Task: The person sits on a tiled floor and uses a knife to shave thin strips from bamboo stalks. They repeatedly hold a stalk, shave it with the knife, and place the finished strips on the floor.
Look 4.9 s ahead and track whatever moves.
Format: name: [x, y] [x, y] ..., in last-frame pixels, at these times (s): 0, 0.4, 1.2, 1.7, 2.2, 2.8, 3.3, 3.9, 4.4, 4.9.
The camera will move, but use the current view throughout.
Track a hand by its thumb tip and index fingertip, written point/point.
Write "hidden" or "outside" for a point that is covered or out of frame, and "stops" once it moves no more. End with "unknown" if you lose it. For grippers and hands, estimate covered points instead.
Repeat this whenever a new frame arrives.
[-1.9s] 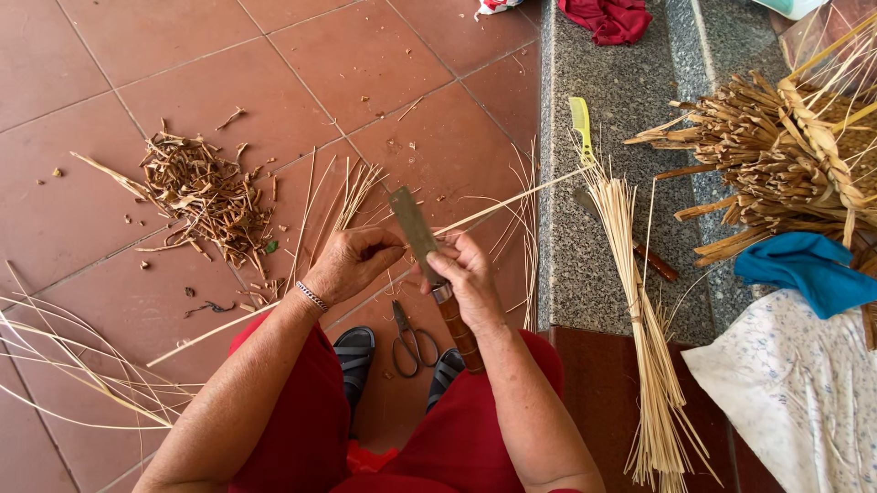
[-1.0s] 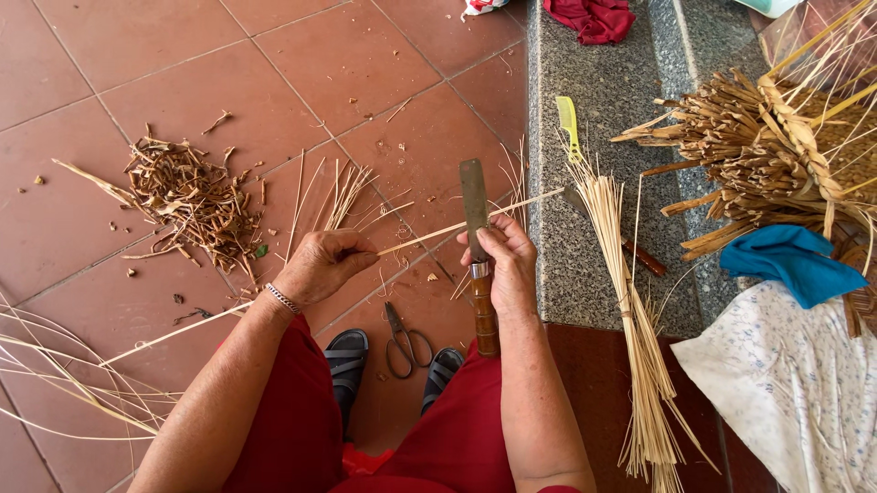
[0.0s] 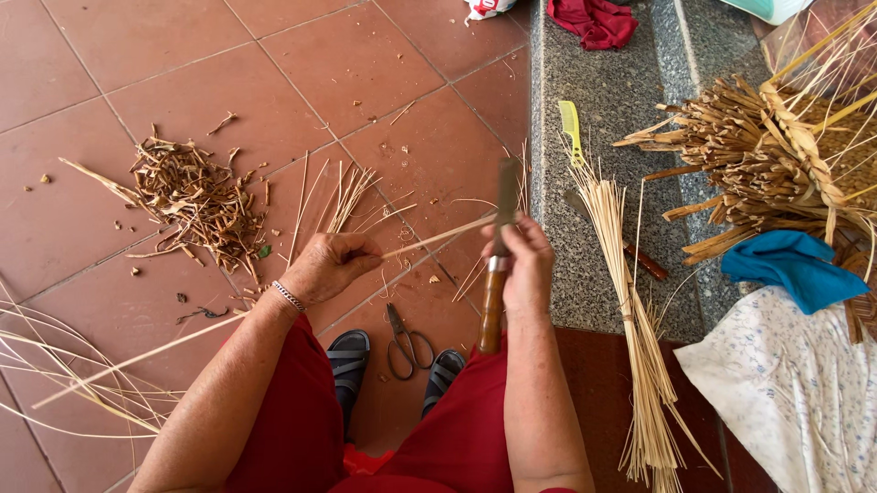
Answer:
wooden-handled knife: [499, 256] [551, 214] [720, 147] outside outside outside outside outside outside outside
thin bamboo strip: [267, 304] [452, 215] [716, 117] [873, 80] outside outside outside outside outside outside
left hand: [379, 264]/[378, 258] [501, 195]/[499, 192] [683, 134]/[683, 132] [850, 91]/[838, 97] outside/[875, 219] outside outside outside outside outside
right hand: [512, 229]/[511, 217] [543, 196]/[537, 172] [716, 131]/[706, 121] outside outside outside outside outside outside outside

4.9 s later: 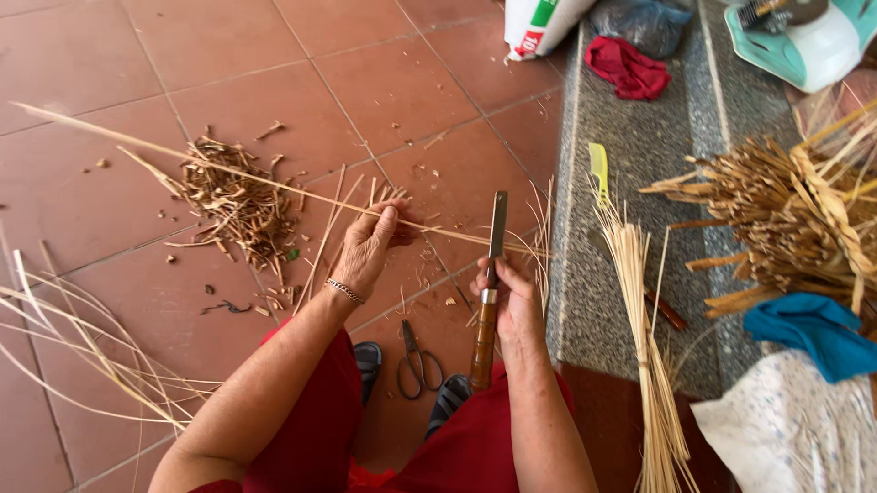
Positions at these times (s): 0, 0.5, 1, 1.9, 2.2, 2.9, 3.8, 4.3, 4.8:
wooden-handled knife: [491, 288] [628, 343] [577, 182] [542, 209] [537, 214] [521, 222] [491, 237] [505, 234] [511, 242]
thin bamboo strip: [290, 189] [536, 268] [525, 136] [509, 188] [504, 195] [469, 209] [423, 231] [412, 233] [380, 242]
left hand: [393, 213]/[408, 207] [545, 261]/[544, 250] [548, 139]/[563, 128] [490, 194]/[485, 193] [487, 198]/[486, 197] [479, 208]/[475, 209] [458, 226]/[457, 222] [452, 229]/[451, 228] [424, 236]/[422, 234]
right hand: [501, 260]/[495, 253] [644, 303]/[636, 271] [582, 166]/[582, 147] [544, 190]/[544, 182] [538, 195]/[539, 188] [521, 203]/[520, 198] [494, 217]/[494, 213] [507, 216]/[505, 211] [514, 222]/[515, 218]

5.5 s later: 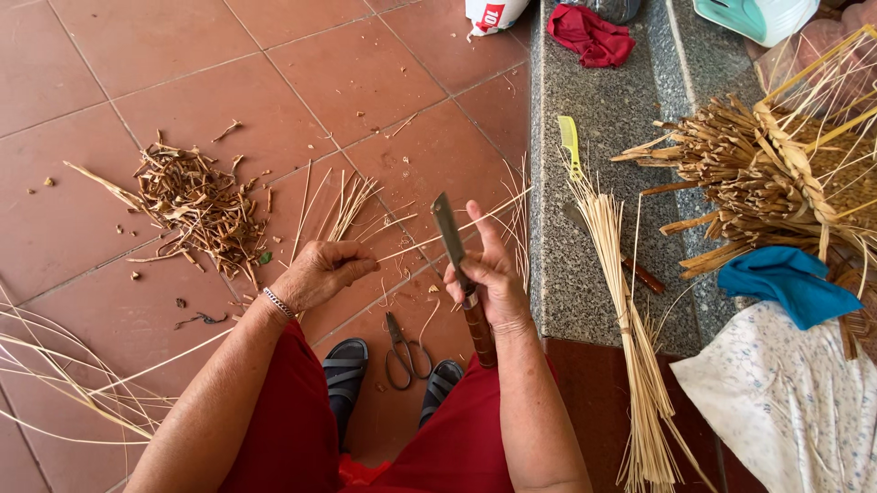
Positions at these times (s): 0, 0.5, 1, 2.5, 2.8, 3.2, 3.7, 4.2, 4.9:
wooden-handled knife: [465, 281] [448, 290] [427, 299] [391, 317] [409, 294] [448, 272] [441, 273] [409, 288] [427, 273]
thin bamboo strip: [312, 288] [320, 289] [312, 288] [286, 282] [288, 291] [369, 250] [380, 251] [364, 258] [324, 269]
left hand: [371, 268]/[376, 266] [375, 262]/[381, 266] [368, 263]/[375, 263] [347, 249]/[354, 253] [351, 259]/[360, 265] [340, 262]/[346, 264] [351, 266]/[355, 265] [368, 267]/[373, 263] [368, 260]/[373, 253]
right hand: [466, 260]/[468, 208] [442, 272]/[434, 246] [422, 280]/[423, 234] [386, 298]/[370, 272] [404, 268]/[394, 245] [444, 246]/[443, 221] [438, 244]/[437, 234] [401, 262]/[401, 256] [421, 247]/[422, 241]

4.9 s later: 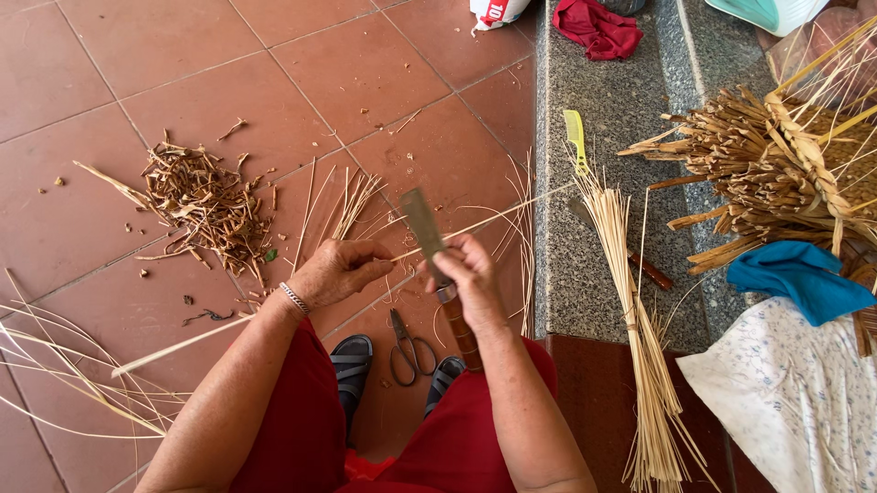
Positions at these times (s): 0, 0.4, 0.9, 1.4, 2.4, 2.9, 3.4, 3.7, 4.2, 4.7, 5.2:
wooden-handled knife: [441, 278] [439, 277] [458, 265] [460, 264] [455, 276] [428, 286] [458, 268] [481, 265] [456, 274] [512, 263] [449, 288]
thin bamboo strip: [345, 275] [338, 275] [313, 278] [289, 295] [316, 284] [374, 260] [373, 258] [355, 263] [316, 282] [293, 291] [311, 290]
left hand: [386, 266]/[390, 260] [399, 263]/[403, 258] [379, 263]/[384, 260] [385, 265]/[391, 259] [386, 260]/[390, 261] [387, 262]/[390, 257] [379, 261]/[382, 258] [365, 263]/[369, 257] [385, 266]/[389, 261] [372, 268]/[379, 259] [384, 266]/[389, 258]
right hand: [436, 254]/[437, 249] [437, 251]/[436, 243] [460, 236]/[460, 230] [459, 237]/[460, 232] [449, 252]/[448, 245] [422, 259]/[417, 246] [456, 241]/[453, 234] [482, 234]/[481, 228] [456, 246]/[454, 241] [518, 235]/[518, 227] [446, 261]/[439, 238]

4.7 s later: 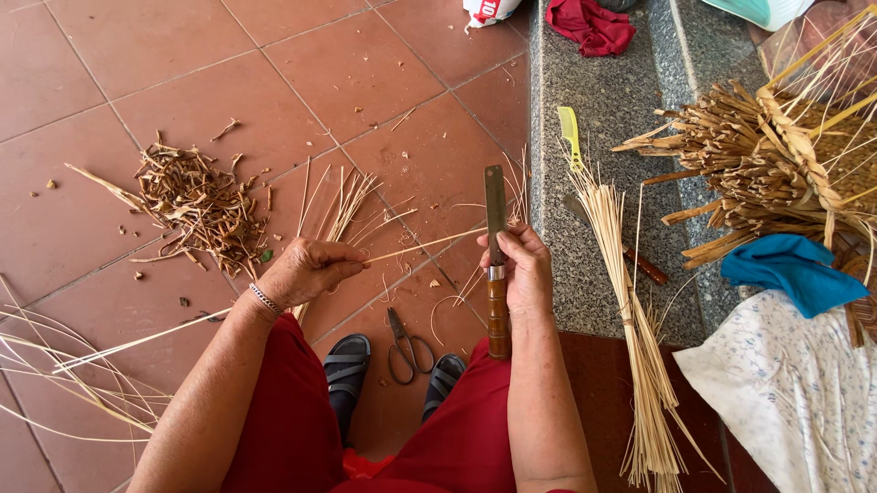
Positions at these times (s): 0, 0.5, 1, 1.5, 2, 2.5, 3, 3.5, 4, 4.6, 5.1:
wooden-handled knife: [496, 262] [433, 286] [474, 256] [419, 274] [443, 271] [439, 271] [480, 266] [469, 219] [428, 235] [400, 248] [394, 231]
thin bamboo strip: [281, 292] [298, 291] [365, 253] [411, 239] [399, 249] [364, 263] [343, 264] [123, 285] outside hidden hidden
left hand: [359, 268]/[365, 259] [370, 266]/[375, 258] [337, 264]/[346, 264] [356, 260]/[364, 256] [345, 268]/[353, 262] [362, 268]/[368, 263] [343, 267]/[351, 258] [127, 253]/[133, 242] outside [143, 354]/[146, 352] [211, 318]/[207, 311]
right hand: [501, 234]/[501, 226] [430, 260]/[423, 238] [476, 229]/[473, 222] [416, 247]/[410, 243] [444, 243]/[440, 240] [436, 247]/[433, 242] [483, 236]/[479, 233] [472, 192]/[472, 175] [427, 210]/[426, 199] [395, 221]/[395, 209] [392, 204]/[391, 194]

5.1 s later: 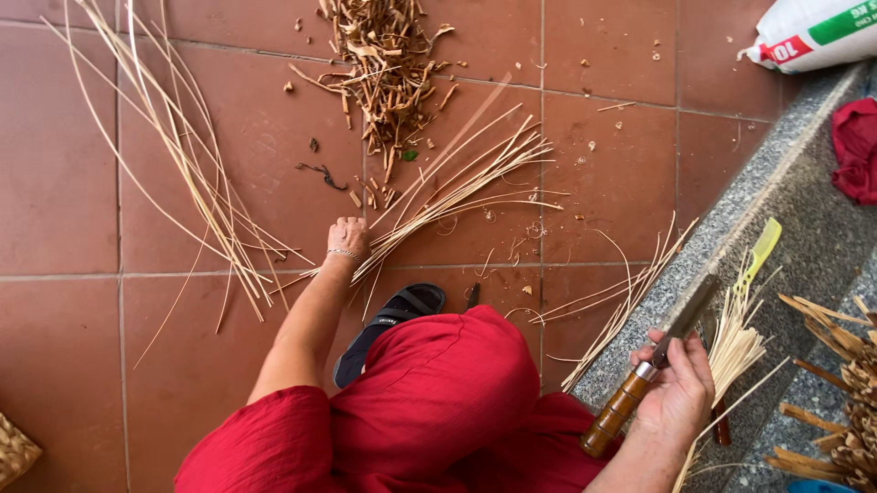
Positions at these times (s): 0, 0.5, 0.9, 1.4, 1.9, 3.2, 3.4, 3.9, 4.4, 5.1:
wooden-handled knife: [652, 363] [645, 453] outside outside outside outside outside outside outside outside
thin bamboo strip: [411, 189] [661, 274] outside outside outside outside [755, 486] outside [778, 479] [718, 463]
left hand: [368, 235]/[366, 223] [495, 316]/[494, 311] [650, 482]/[642, 463] [633, 464]/[632, 450] [631, 454]/[629, 440] [578, 422]/[575, 411] [564, 404]/[560, 392] [689, 466]/[699, 457] [651, 438]/[645, 424] [608, 420]/[606, 407]
right hand: [677, 341]/[680, 324] [670, 435]/[673, 394] outside/[729, 475] outside/[675, 483] outside/[661, 473] outside/[764, 489] outside [716, 483]/[723, 469] [737, 481]/[745, 470] outside

